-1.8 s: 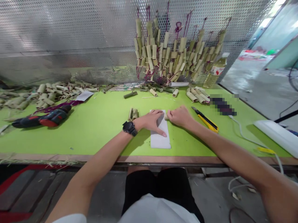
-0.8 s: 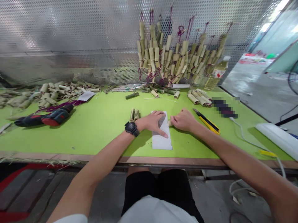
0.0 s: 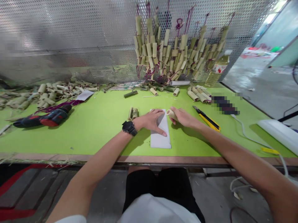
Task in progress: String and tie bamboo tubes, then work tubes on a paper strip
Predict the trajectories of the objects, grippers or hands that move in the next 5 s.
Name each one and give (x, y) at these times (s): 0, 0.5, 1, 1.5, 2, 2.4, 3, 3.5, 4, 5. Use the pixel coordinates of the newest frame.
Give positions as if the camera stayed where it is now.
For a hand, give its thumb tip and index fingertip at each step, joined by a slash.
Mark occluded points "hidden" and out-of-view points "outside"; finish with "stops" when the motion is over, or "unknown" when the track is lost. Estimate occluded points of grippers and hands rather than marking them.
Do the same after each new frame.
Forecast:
short bamboo tube: (171, 114) (170, 116) (170, 116) (169, 116) (168, 114) (170, 116) (168, 115) (168, 114) (170, 117) (169, 122)
right hand: (169, 107)/(173, 121) (168, 109)/(171, 121) (169, 109)/(173, 119) (168, 110)/(173, 118) (168, 110)/(174, 117) (168, 111)/(174, 119) (167, 110)/(173, 118) (168, 110)/(174, 117) (168, 112)/(174, 120) (166, 114)/(174, 122)

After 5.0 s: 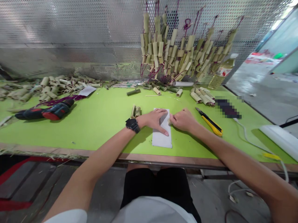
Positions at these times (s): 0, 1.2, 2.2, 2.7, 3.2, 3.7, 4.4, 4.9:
short bamboo tube: (171, 122) (171, 113) (170, 116) (170, 116) (170, 116) (172, 118) (171, 117) (175, 114)
right hand: (169, 113)/(176, 122) (171, 108)/(175, 116) (169, 111)/(174, 119) (169, 111)/(174, 119) (169, 110)/(174, 117) (170, 111)/(176, 119) (170, 111)/(175, 120) (174, 103)/(173, 119)

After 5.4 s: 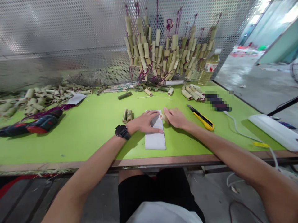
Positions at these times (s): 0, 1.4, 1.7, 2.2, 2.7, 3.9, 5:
right hand: (162, 107)/(166, 121) (163, 110)/(165, 114) (162, 110)/(166, 115) (163, 110)/(165, 114) (162, 111)/(164, 115) (162, 109)/(164, 114) (161, 113)/(163, 116)

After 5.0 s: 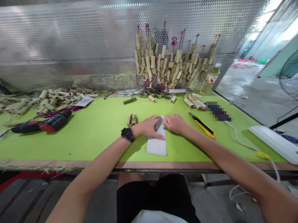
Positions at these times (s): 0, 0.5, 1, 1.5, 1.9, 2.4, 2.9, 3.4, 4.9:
short bamboo tube: (165, 125) (165, 124) (166, 119) (167, 117) (166, 117) (166, 124) (164, 129) stops
left hand: (165, 141)/(163, 120) (165, 141)/(164, 120) (165, 140)/(163, 120) (165, 141)/(164, 118) (167, 143)/(166, 117) (165, 142)/(164, 113) (163, 140)/(162, 113) stops
right hand: (164, 119)/(166, 122) (164, 118)/(166, 122) (166, 113)/(168, 118) (168, 112)/(169, 118) (167, 112)/(169, 118) (165, 119)/(167, 125) (161, 124)/(165, 131) stops

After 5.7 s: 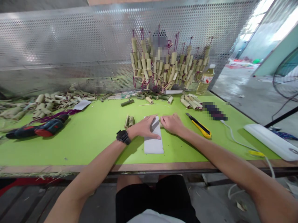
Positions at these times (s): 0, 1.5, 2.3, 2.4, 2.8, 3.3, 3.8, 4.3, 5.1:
short bamboo tube: (162, 124) (170, 115) (175, 111) (178, 108) (171, 115) (166, 119) (165, 128) (165, 122) (165, 119)
white paper strip: (153, 136) (157, 142) (156, 141) (156, 141) (157, 141) (157, 141) (157, 142) (157, 142) (155, 140)
left hand: (161, 140)/(159, 115) (166, 146)/(164, 119) (166, 146)/(164, 119) (166, 146)/(164, 119) (166, 146)/(164, 119) (166, 146)/(163, 118) (166, 146)/(164, 119) (165, 147)/(163, 117) (164, 145)/(162, 117)
right hand: (160, 118)/(164, 126) (171, 109)/(173, 117) (177, 102)/(176, 114) (181, 99)/(178, 110) (173, 108)/(173, 116) (166, 113)/(168, 118) (162, 122)/(167, 128) (164, 116)/(167, 122) (165, 114)/(167, 119)

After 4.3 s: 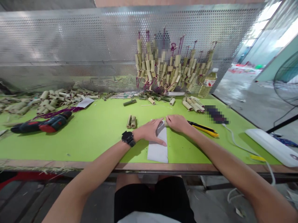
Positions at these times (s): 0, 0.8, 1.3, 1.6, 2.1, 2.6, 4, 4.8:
short bamboo tube: (167, 123) (166, 120) (166, 121) (164, 129) (167, 120) (165, 128) (167, 118) (167, 123)
left hand: (167, 147)/(165, 118) (165, 146)/(164, 118) (166, 148)/(164, 118) (164, 143)/(162, 116) (167, 146)/(164, 118) (165, 144)/(162, 116) (167, 144)/(163, 118) (165, 142)/(161, 117)
right hand: (166, 117)/(169, 123) (167, 115)/(169, 120) (165, 117)/(168, 123) (162, 123)/(166, 129) (166, 114)/(169, 121) (163, 122)/(167, 128) (167, 114)/(169, 119) (165, 116)/(171, 126)

